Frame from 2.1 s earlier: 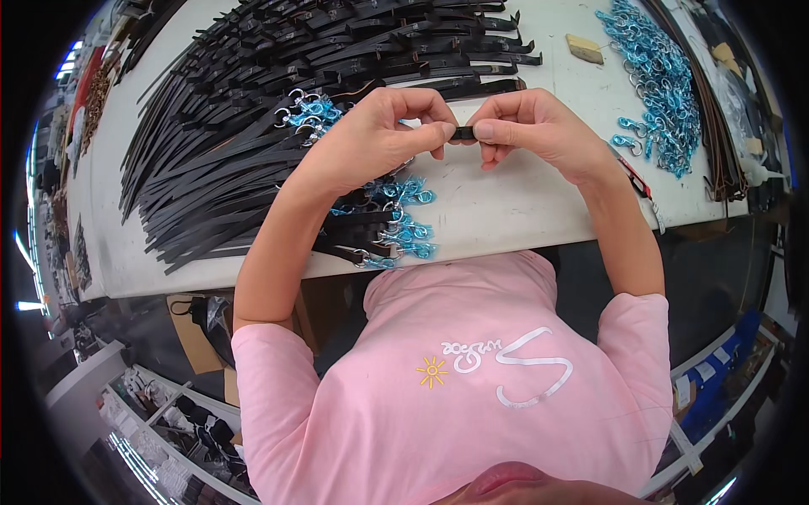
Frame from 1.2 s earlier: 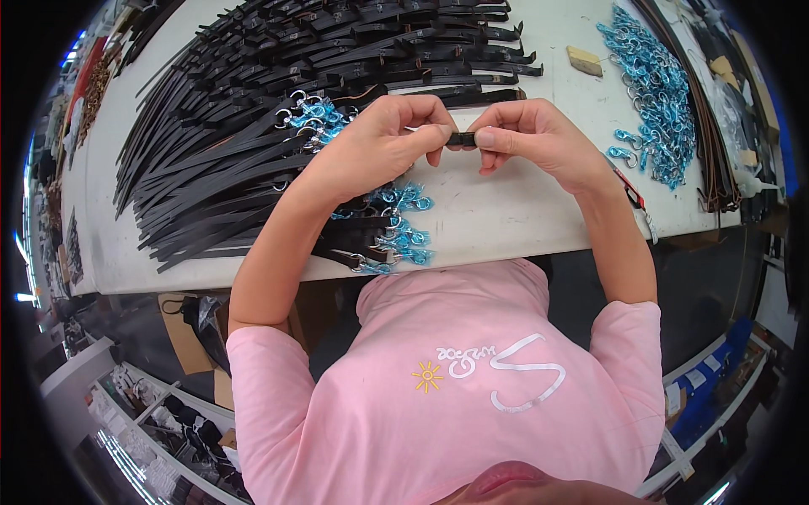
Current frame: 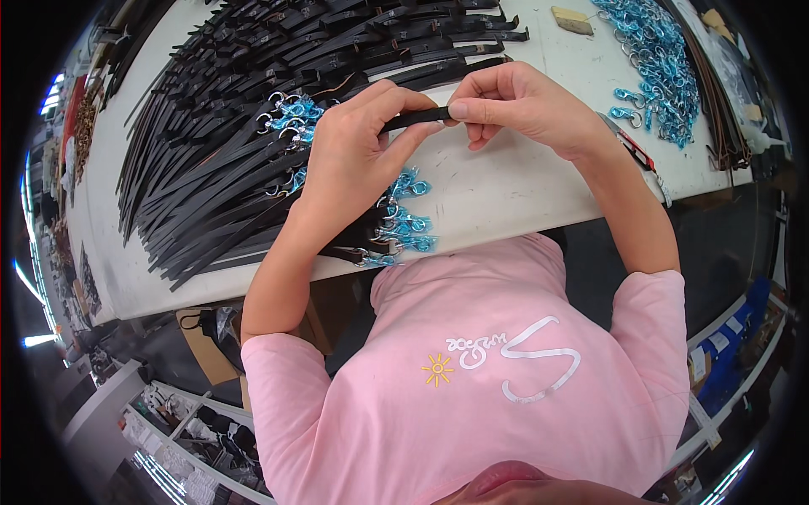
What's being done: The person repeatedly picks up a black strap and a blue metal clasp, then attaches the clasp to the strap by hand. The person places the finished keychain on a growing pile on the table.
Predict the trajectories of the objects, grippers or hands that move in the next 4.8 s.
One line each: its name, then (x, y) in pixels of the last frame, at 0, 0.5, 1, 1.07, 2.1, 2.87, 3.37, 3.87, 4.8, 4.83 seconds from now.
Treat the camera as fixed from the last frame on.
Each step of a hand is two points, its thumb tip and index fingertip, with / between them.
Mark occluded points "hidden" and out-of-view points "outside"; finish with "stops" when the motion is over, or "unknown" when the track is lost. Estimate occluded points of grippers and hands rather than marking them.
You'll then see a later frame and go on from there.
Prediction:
black leather strap: (415, 117) (412, 120) (415, 119) (414, 118) (445, 149) (466, 151) (474, 139) (476, 139) (451, 142) (450, 141)
blue metal clasp: hidden hidden (473, 118) (489, 115) (514, 139) (515, 142) (510, 133) stops
left hand: (433, 129)/(426, 110) (431, 133)/(428, 110) (434, 125)/(438, 106) (434, 126)/(436, 106) (458, 158)/(464, 139) (465, 148)/(463, 160) (475, 135)/(468, 152) (467, 145)/(458, 145) (454, 153)/(454, 134) (454, 153)/(453, 135)
right hand: (451, 112)/(453, 125) (445, 115)/(449, 127) (459, 106)/(456, 120) (466, 103)/(455, 116) (485, 153)/(478, 148) (486, 153)/(492, 158) (485, 141)/(489, 148) (487, 140)/(487, 145) stops

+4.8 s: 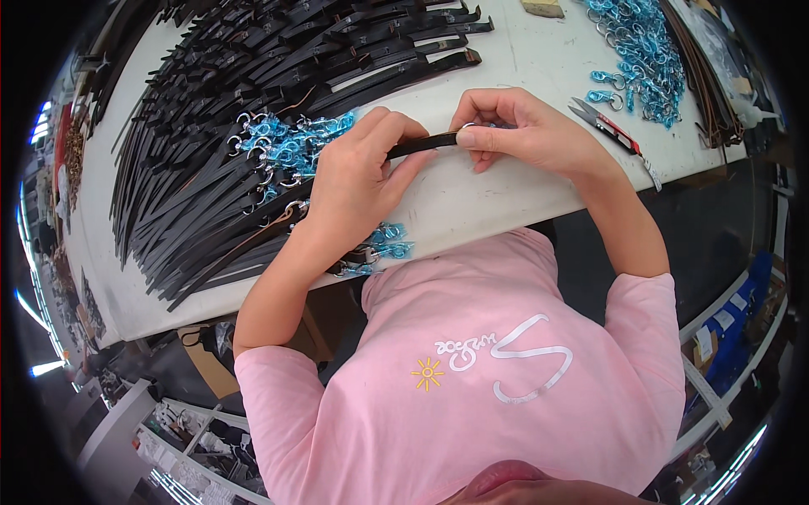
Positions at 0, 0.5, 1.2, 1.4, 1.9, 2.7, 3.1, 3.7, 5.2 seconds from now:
black leather strap: (417, 144) (403, 152) (405, 141) (400, 145) (417, 140) (419, 134) (418, 133) (396, 157) (369, 110)
blue metal clasp: (483, 125) (474, 125) (463, 126) (461, 125) hidden hidden hidden (449, 138) (416, 92)
left hand: (423, 155)/(420, 136) (431, 163)/(418, 149) (418, 149)/(413, 135) (416, 149)/(407, 134) (409, 153)/(421, 151) (417, 146)/(422, 150) (420, 144)/(422, 149) (385, 173)/(383, 159) (375, 121)/(368, 101)
right hand: (458, 138)/(458, 143) (434, 146)/(457, 154) (438, 138)/(445, 135) (433, 137)/(443, 143) (434, 132)/(449, 144) (432, 126)/(443, 145) (433, 125)/(446, 142) (422, 151)/(436, 153) (406, 110)/(399, 98)

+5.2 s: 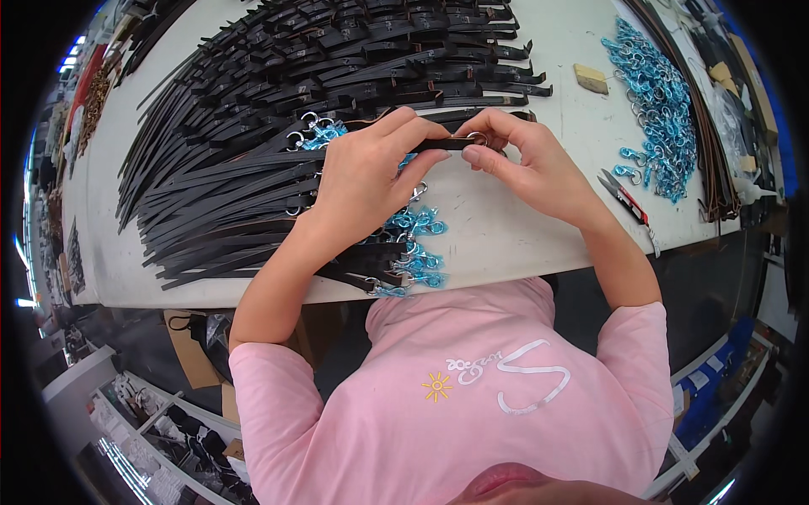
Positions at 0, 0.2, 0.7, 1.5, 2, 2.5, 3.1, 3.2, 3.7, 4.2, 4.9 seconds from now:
black leather strap: (436, 144) (440, 144) (475, 146) (481, 150) (332, 170) (455, 163) (443, 154) (433, 161) (422, 177) (256, 160) hidden
blue metal clasp: (482, 139) (484, 139) (529, 146) (535, 154) (515, 160) (508, 163) (497, 150) (465, 173) hidden hidden hidden
left hand: (440, 156)/(439, 137) (442, 154)/(446, 133) (472, 160)/(472, 139) (480, 165)/(480, 144) (311, 150)/(295, 153) (466, 181)/(464, 163) (446, 171)/(451, 151) (439, 175)/(443, 154) (426, 190)/(418, 168) (211, 153)/(198, 160) outside
right hand: (470, 154)/(463, 140) (470, 153)/(465, 143) (506, 155)/(502, 149) (512, 159)/(506, 151) (498, 173)/(494, 164) (492, 176)/(485, 167) (483, 163)/(480, 167) (469, 161)/(472, 174) (457, 176)/(465, 187) (567, 87)/(562, 71) (620, 94)/(619, 75)

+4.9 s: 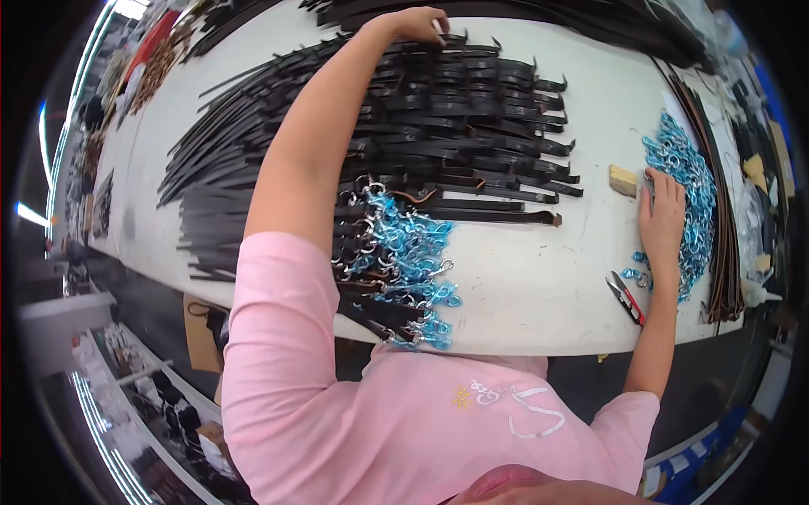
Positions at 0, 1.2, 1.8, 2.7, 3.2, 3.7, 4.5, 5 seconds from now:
black leather strap: hidden hidden (358, 210) (235, 182) (266, 279) (428, 219) (416, 210) (450, 233)
blue metal clasp: hidden (404, 206) (417, 219) (639, 175) hidden hidden hidden hidden
blue metal clasp: hidden hidden hidden hidden (693, 146) (470, 236) (505, 220) (480, 248)
left hand: (438, 44)/(442, 35) (146, 143)/(135, 135) (368, 221)/(372, 203) (235, 189)/(235, 175) (305, 236)/(307, 222) (446, 224)/(444, 237) (404, 229)/(420, 199) (432, 248)/(451, 219)
right hand: (648, 191)/(650, 171) (410, 221)/(411, 201) (409, 231)/(409, 213) (640, 146)/(637, 139) (686, 167)/(690, 155) (476, 244)/(479, 229) (511, 232)/(504, 213) (493, 256)/(489, 237)

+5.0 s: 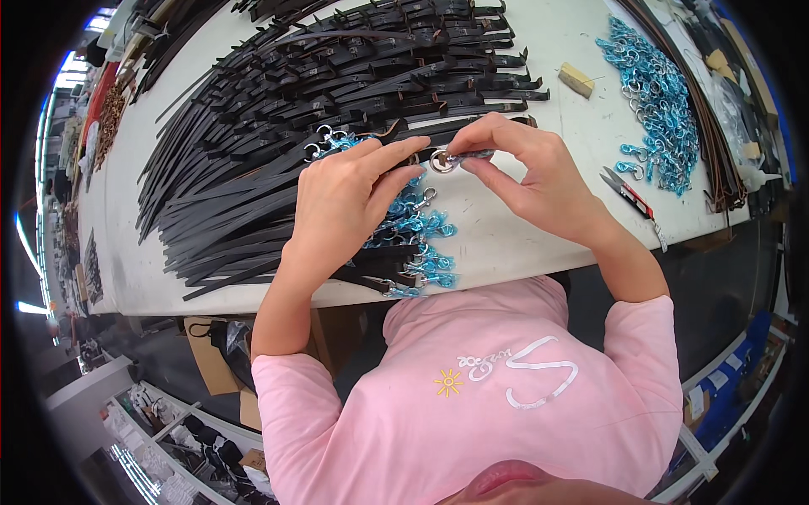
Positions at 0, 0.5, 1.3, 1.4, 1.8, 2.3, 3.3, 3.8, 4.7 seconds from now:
black leather strap: (423, 155) (401, 172) (423, 183) (432, 184) (420, 175) (421, 174) (421, 174) (418, 174) (431, 186)
blue metal clasp: (458, 158) (446, 161) (447, 182) (448, 180) (451, 173) (452, 170) (465, 160) (465, 161) (484, 173)
left hand: (409, 175)/(420, 141) (437, 180)/(436, 147) (456, 196)/(460, 159) (456, 198)/(461, 160) (434, 188)/(430, 168) (434, 185)/(431, 165) (441, 183)/(436, 162) (432, 182)/(431, 164) (440, 192)/(444, 174)
right hand: (473, 163)/(463, 144) (466, 165)/(466, 143) (456, 182)/(446, 190) (453, 183)/(446, 190) (453, 174)/(456, 181) (451, 174)/(455, 179) (445, 174)/(452, 178) (462, 165)/(445, 164) (457, 186)/(459, 185)

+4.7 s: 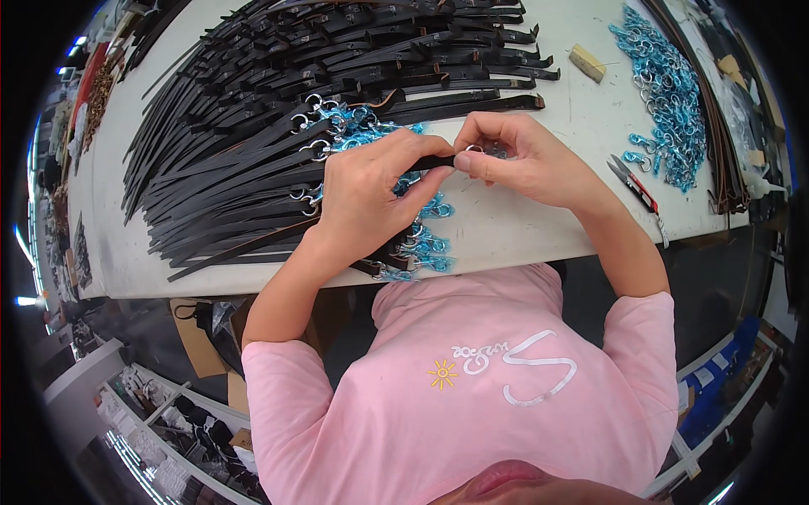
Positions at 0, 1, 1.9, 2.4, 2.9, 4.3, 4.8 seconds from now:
black leather strap: (430, 162) (451, 152) (419, 152) (420, 159) (418, 157) (432, 161) (425, 180)
blue metal clasp: (488, 151) (480, 141) hidden hidden hidden (478, 146) (477, 169)
left hand: (439, 168)/(444, 150) (441, 158)/(438, 163) (427, 163)/(430, 143) (432, 168)/(431, 149) (429, 168)/(426, 151) (440, 176)/(432, 159) (439, 190)/(435, 175)
right hand: (458, 164)/(459, 163) (459, 154)/(462, 159) (440, 155)/(446, 165) (440, 150)/(456, 163) (455, 149)/(449, 161) (469, 161)/(461, 162) (451, 183)/(465, 179)

